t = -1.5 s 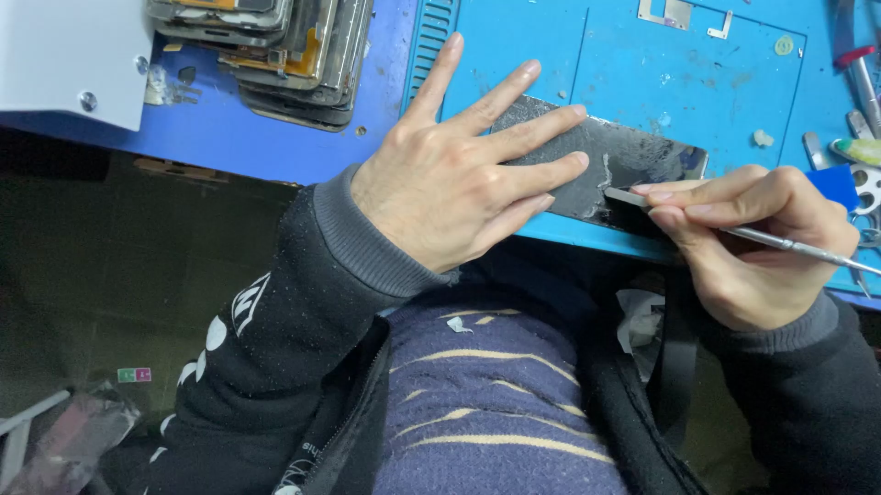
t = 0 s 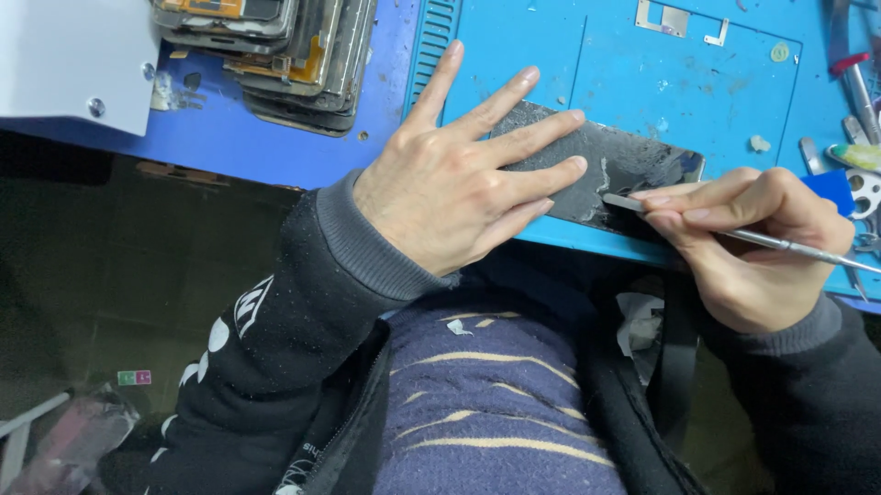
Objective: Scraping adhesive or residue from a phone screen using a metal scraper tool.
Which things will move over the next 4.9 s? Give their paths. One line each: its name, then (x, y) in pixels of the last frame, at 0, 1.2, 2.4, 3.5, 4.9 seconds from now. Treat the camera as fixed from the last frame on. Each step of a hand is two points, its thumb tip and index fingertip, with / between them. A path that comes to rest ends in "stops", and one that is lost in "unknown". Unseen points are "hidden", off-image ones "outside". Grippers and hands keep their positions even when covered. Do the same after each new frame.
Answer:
metal scraper tool: (743, 235) (741, 231) (784, 216) (741, 216) (730, 220)
black phone screen with adhesive residue: (595, 170) (596, 170) (630, 164) (596, 168) (589, 170)
left hand: (548, 215)/(574, 168) (549, 212)/(574, 168) (568, 207)/(612, 157) (544, 209)/(576, 165) (545, 213)/(570, 168)

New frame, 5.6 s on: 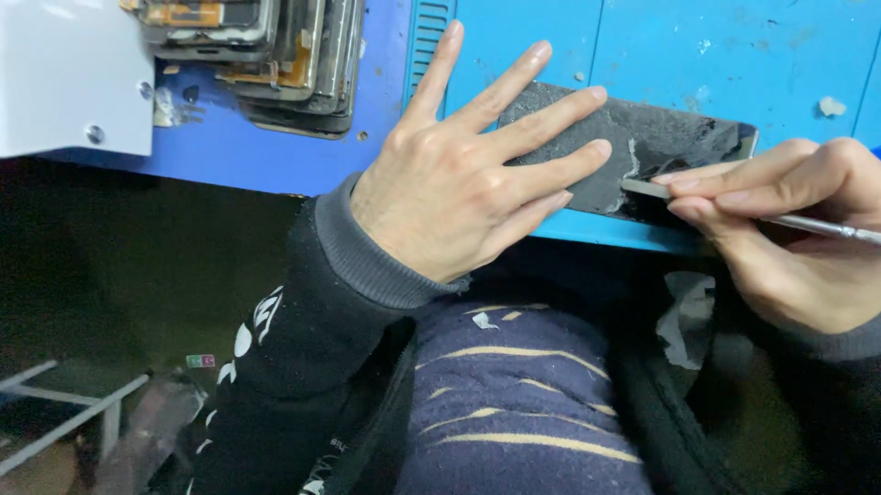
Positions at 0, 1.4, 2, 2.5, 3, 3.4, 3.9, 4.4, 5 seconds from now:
metal scraper tool: (787, 220) (804, 195) (798, 219) (782, 228) (785, 229) (776, 233) (780, 230) (785, 234) (782, 241)
black phone screen with adhesive residue: (628, 158) (623, 161) (611, 162) stops
left hand: (561, 202)/(599, 151) (565, 201)/(598, 155) (555, 204)/(581, 164) (551, 205)/(574, 166) stops
right hand: (690, 197)/(753, 203) (733, 183)/(763, 188) (713, 195)/(767, 201) (698, 193)/(755, 199) (708, 208)/(752, 208) (699, 209)/(752, 211) (698, 200)/(756, 210) (711, 211)/(758, 223) (696, 214)/(752, 222)

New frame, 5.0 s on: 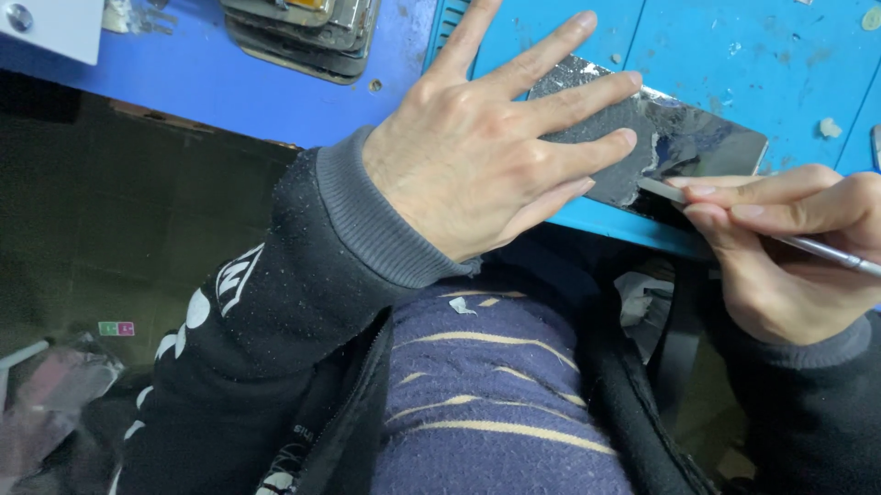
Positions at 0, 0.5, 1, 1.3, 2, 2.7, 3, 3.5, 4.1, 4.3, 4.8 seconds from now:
right hand: (708, 207)/(765, 219) (719, 205)/(769, 218) (712, 205)/(767, 221) (722, 204)/(772, 216) (700, 197)/(761, 219) (707, 201)/(765, 224) (702, 205)/(761, 224) (701, 201)/(759, 226) (698, 202)/(761, 225) (697, 208)/(749, 228) (691, 201)/(752, 230)

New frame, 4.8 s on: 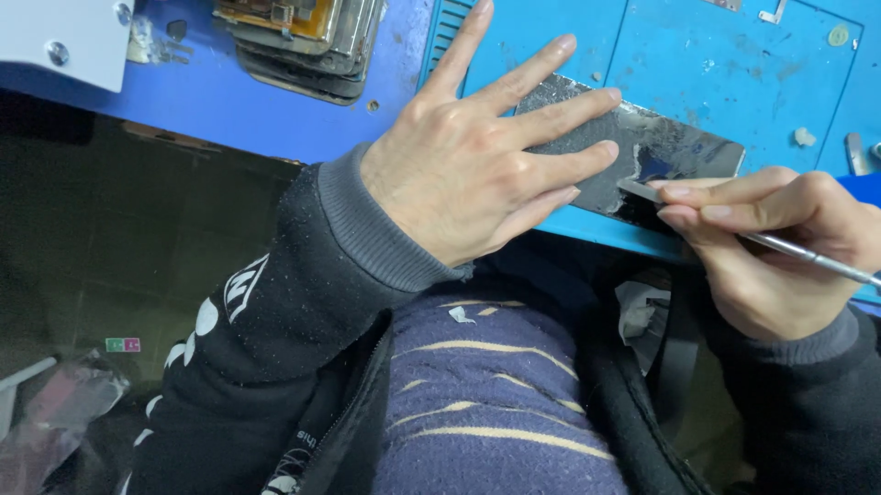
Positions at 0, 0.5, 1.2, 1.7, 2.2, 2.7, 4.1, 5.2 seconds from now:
left hand: (571, 200)/(601, 151) (571, 202)/(601, 152) (570, 202)/(599, 153) (573, 201)/(602, 152) (568, 202)/(597, 153) (569, 203)/(599, 154) (555, 170)/(588, 134) (559, 175)/(597, 132)
right hand: (677, 203)/(734, 229) (683, 203)/(738, 223) (690, 206)/(749, 226) (685, 207)/(742, 230) (679, 213)/(739, 229) (689, 215)/(747, 231) (691, 193)/(750, 205) (688, 195)/(747, 213)

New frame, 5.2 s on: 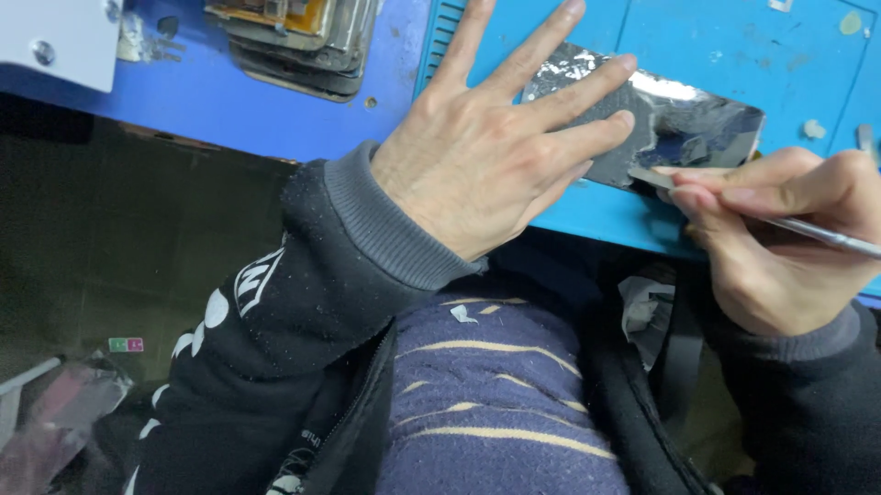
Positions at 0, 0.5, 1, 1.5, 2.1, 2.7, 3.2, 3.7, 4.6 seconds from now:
right hand: (697, 187)/(758, 204) (688, 188)/(746, 216) (696, 189)/(753, 213) (705, 187)/(769, 207) (687, 184)/(747, 213) (690, 184)/(744, 214) (691, 180)/(752, 203) (694, 180)/(756, 203) (702, 188)/(762, 208)

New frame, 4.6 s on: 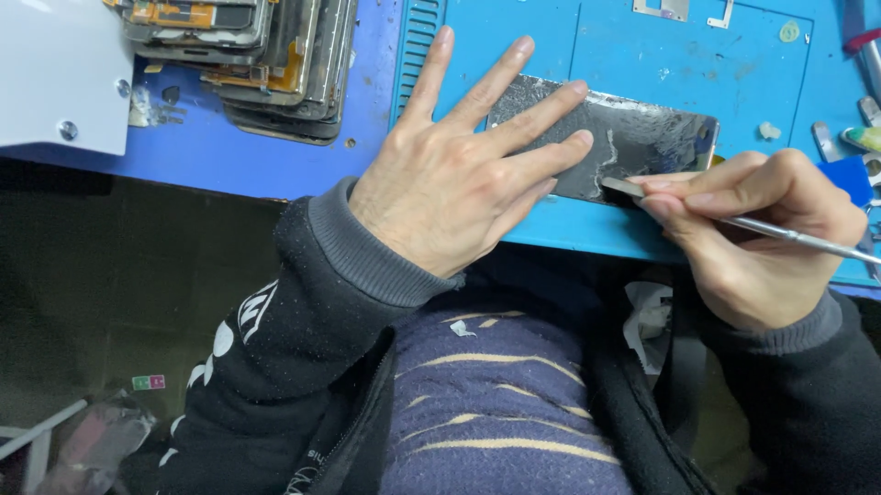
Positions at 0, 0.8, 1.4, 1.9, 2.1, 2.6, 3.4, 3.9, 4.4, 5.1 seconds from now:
right hand: (661, 194)/(716, 209) (651, 190)/(710, 208) (659, 191)/(714, 209) (649, 190)/(712, 210) (649, 187)/(709, 203) (649, 185)/(709, 205) (650, 189)/(706, 212) (651, 189)/(704, 204) (655, 187)/(709, 205) (644, 195)/(696, 207)

